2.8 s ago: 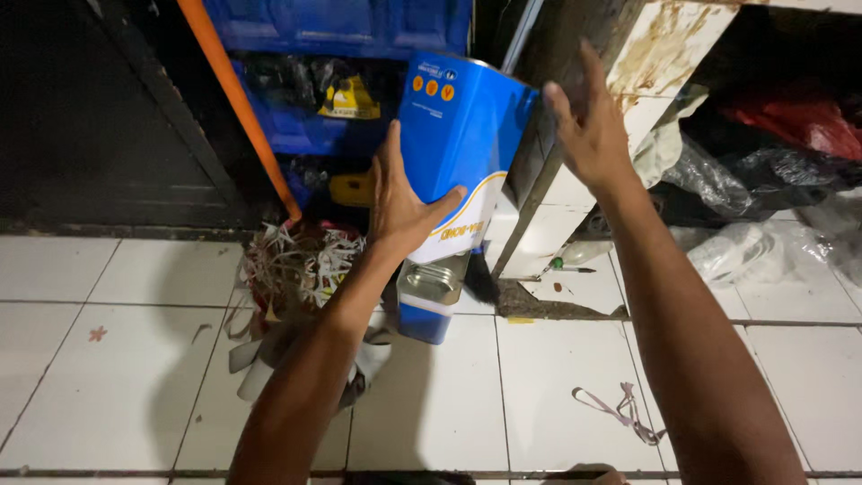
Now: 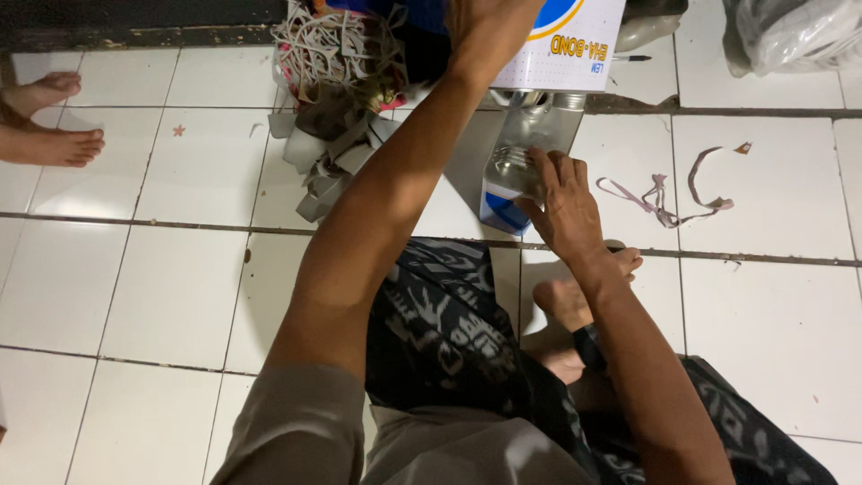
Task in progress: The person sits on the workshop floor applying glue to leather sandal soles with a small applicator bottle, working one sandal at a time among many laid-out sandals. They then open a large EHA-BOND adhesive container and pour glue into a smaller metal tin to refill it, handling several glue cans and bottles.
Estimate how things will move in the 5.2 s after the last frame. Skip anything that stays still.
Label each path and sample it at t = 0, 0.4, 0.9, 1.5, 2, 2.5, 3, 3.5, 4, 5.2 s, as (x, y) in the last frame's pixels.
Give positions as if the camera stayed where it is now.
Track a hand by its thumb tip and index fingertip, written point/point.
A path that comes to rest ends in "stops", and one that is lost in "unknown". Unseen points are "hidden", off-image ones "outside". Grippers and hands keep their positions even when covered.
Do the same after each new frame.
large blue and white EHA-BOND can: hidden (565, 37) (563, 30) (570, 9) (568, 13) (565, 17) (564, 6) (562, 11) (544, 12) outside
small metal tin with blue base: (523, 164) (524, 165) (525, 164) (526, 161) (524, 162) (524, 162) (524, 162) (523, 164) (516, 157) (472, 92)
right hand: (519, 202)/(538, 146) (520, 204)/(536, 147) (522, 205)/(538, 147) (520, 202)/(536, 146) (518, 202)/(537, 145) (519, 202)/(536, 145) (519, 201)/(538, 143) (521, 204)/(542, 145) (518, 196)/(534, 138) (473, 106)/(486, 47)

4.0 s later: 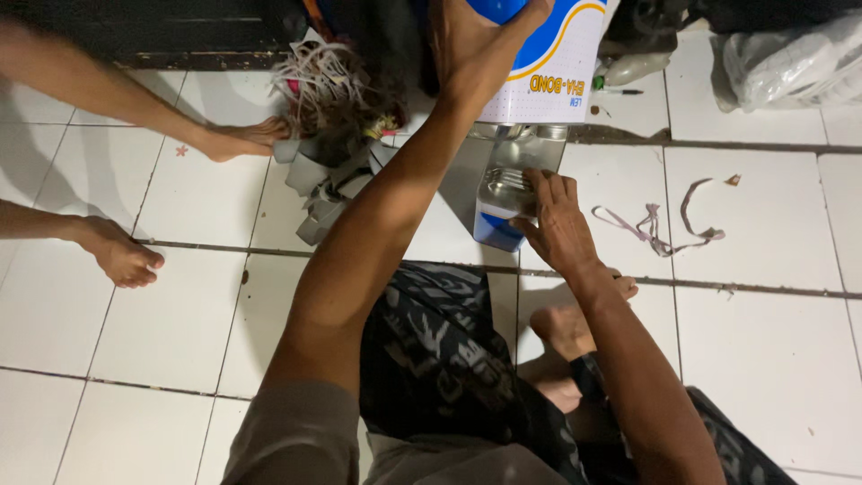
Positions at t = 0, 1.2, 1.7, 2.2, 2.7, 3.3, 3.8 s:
large blue and white EHA-BOND can: (541, 57) outside outside outside outside outside outside
small metal tin with blue base: (513, 186) (472, 125) (465, 124) (466, 137) stops
white square plastic frame with round hole: hidden hidden hidden hidden hidden (597, 91) (736, 199)
left hand: (545, 6)/outside outside outside outside outside outside outside
right hand: (515, 224)/(531, 170) (472, 136)/(486, 82) (465, 134)/(478, 81) (513, 59)/(531, 24) (520, 40)/(528, 4) (660, 104)/(667, 57) (589, 191)/(626, 149)

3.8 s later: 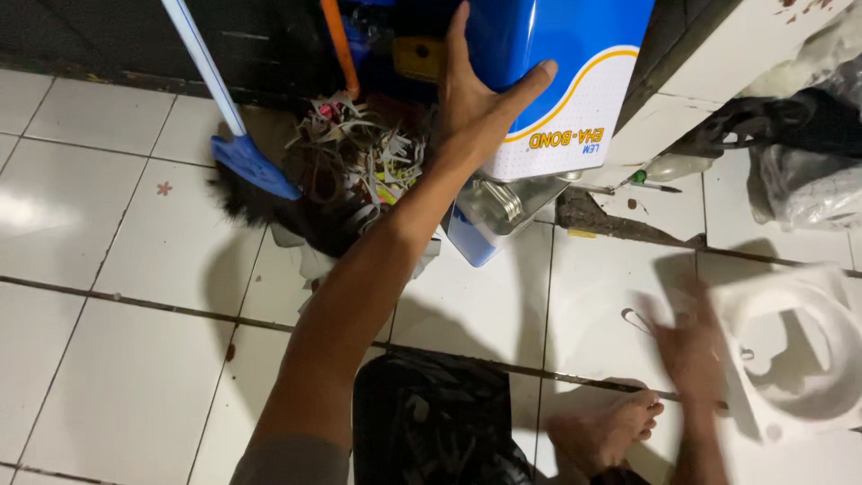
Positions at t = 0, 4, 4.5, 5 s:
right hand: (629, 300)/(674, 264) (561, 281)/(584, 234) outside outside

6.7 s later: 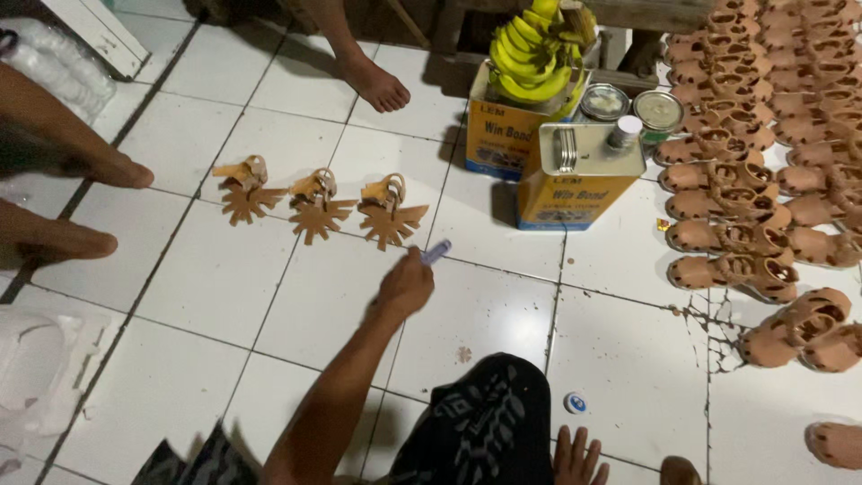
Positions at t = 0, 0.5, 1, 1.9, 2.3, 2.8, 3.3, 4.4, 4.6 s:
screwdriver with purple handle: (431, 256) (517, 256) (485, 272) (445, 303) (445, 299) (451, 305) (447, 305) (503, 124) (513, 151)
bunch of green bananas: (536, 51) (536, 51) (536, 51) (545, 59) (535, 45) (407, 116) (434, 140) stops
yellow Win Bond glue can: (579, 172) (579, 172) (579, 172) (579, 172) (579, 172) (579, 172) (579, 172) (623, 270) (625, 281)
yellow Win Bond glue can: (509, 128) (509, 128) (509, 128) (509, 128) (509, 128) (509, 128) (509, 128) (523, 149) (522, 185)
left hand: (429, 269)/(417, 255) (526, 265)/(510, 256) (490, 283)/(482, 271) (447, 310)/(450, 286) (450, 304)/(449, 284) (454, 314)/(456, 290) (451, 311)/(452, 291) (508, 143)/(491, 133) (512, 171)/(495, 156)
right hand: (552, 431)/(567, 407) (585, 433)/(597, 404) (669, 380)/(690, 356) (578, 53)/(613, 28) (587, 33)/(617, 11) (424, 112)/(442, 97) (494, 159)/(513, 136) (607, 329)/(626, 277) (609, 332)/(630, 285)

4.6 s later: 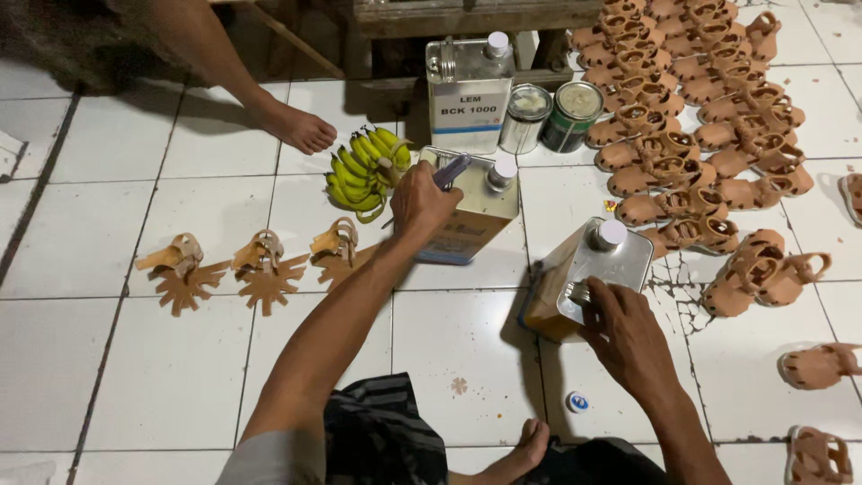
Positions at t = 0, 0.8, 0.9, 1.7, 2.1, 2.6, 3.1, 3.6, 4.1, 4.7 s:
screwdriver with purple handle: (448, 174) (406, 270) (409, 272) (526, 354) (482, 340) (495, 299) (528, 260) (554, 280) (560, 269) (547, 272)
yellow Win Bond glue can: (586, 280) (543, 370) (530, 385) (558, 358) (564, 389) stops
yellow Win Bond glue can: (466, 205) (443, 300) (441, 304) (432, 320) stops
wooden shoe last: outside outside outside (704, 459) (723, 433) (669, 444) (667, 448) (731, 458) (716, 403) (641, 409)
left hand: (452, 191)/(432, 179) (425, 286)/(402, 280) (429, 288)/(399, 275) (552, 388)/(508, 303) (507, 343)/(493, 324) (523, 291)/(524, 297) (560, 253)/(546, 268) (586, 284)/(562, 296) (587, 275)/(567, 283) (577, 277)/(549, 296)
right hand: (583, 330)/(590, 281) (509, 385)/(530, 335) (525, 405)/(549, 353) (683, 456)/(711, 466) (714, 428)/(697, 386) (649, 427)/(653, 389) (649, 440)/(646, 400) (696, 466)/(686, 410) (672, 401)/(736, 336) (600, 414)/(656, 383)

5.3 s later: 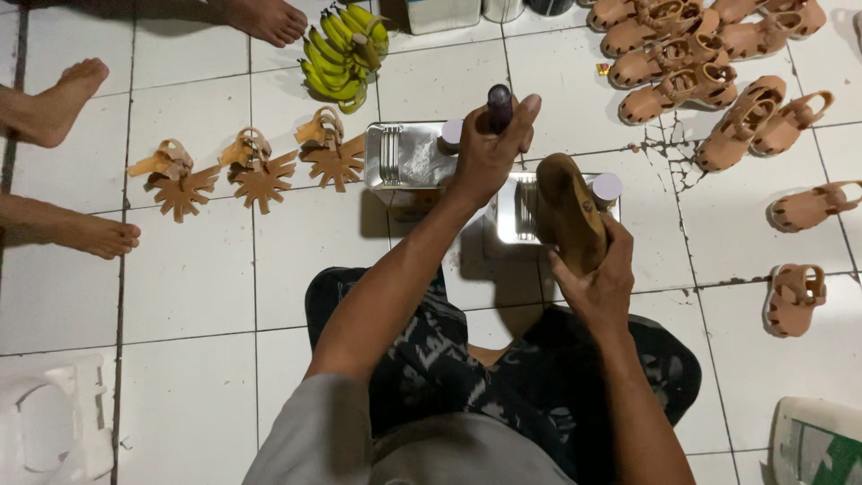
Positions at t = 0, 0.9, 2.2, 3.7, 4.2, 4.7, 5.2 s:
screwdriver with purple handle: (500, 110) (524, 132) (494, 131) hidden (477, 166) (468, 179) (490, 243)
wooden shoe last: (571, 213) (817, 163) (574, 196) (561, 179) (576, 218) (592, 215) (716, 264)
left hand: (536, 109)/(519, 146) (555, 128)/(533, 154) (529, 127)/(523, 151) (539, 165)/(537, 154) (506, 153)/(485, 178) (493, 159)/(482, 186) (495, 252)/(487, 242)
right hand: (552, 254)/(603, 217) (682, 242)/(727, 197) (550, 240)/(599, 209) (578, 242)/(624, 190) (564, 260)/(612, 227) (574, 260)/(621, 225) (687, 295)/(721, 293)

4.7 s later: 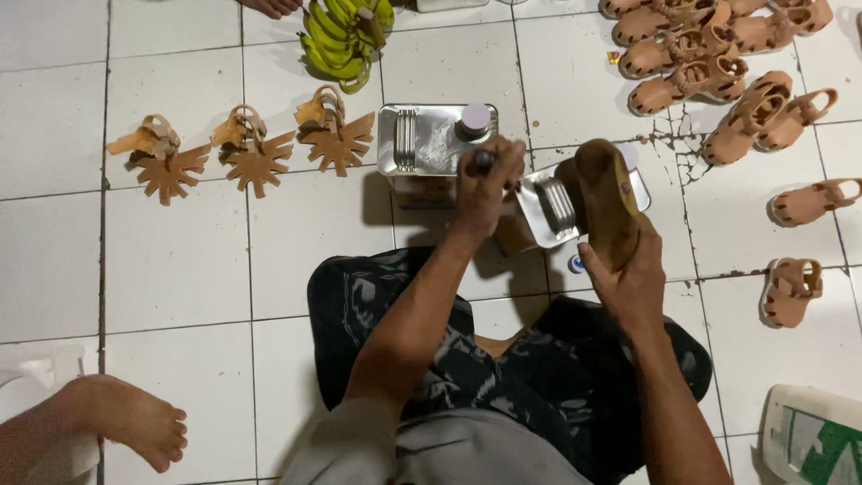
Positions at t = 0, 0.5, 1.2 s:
screwdriver with purple handle: (485, 164) (495, 231) (464, 246)
wooden shoe last: (607, 205) (717, 257) (664, 285)
left hand: (511, 144)/(498, 172) (500, 241)/(491, 231) (432, 143)/(409, 109)
right hand: (585, 250)/(633, 216) (686, 287)/(718, 285) (725, 238)/(735, 245)

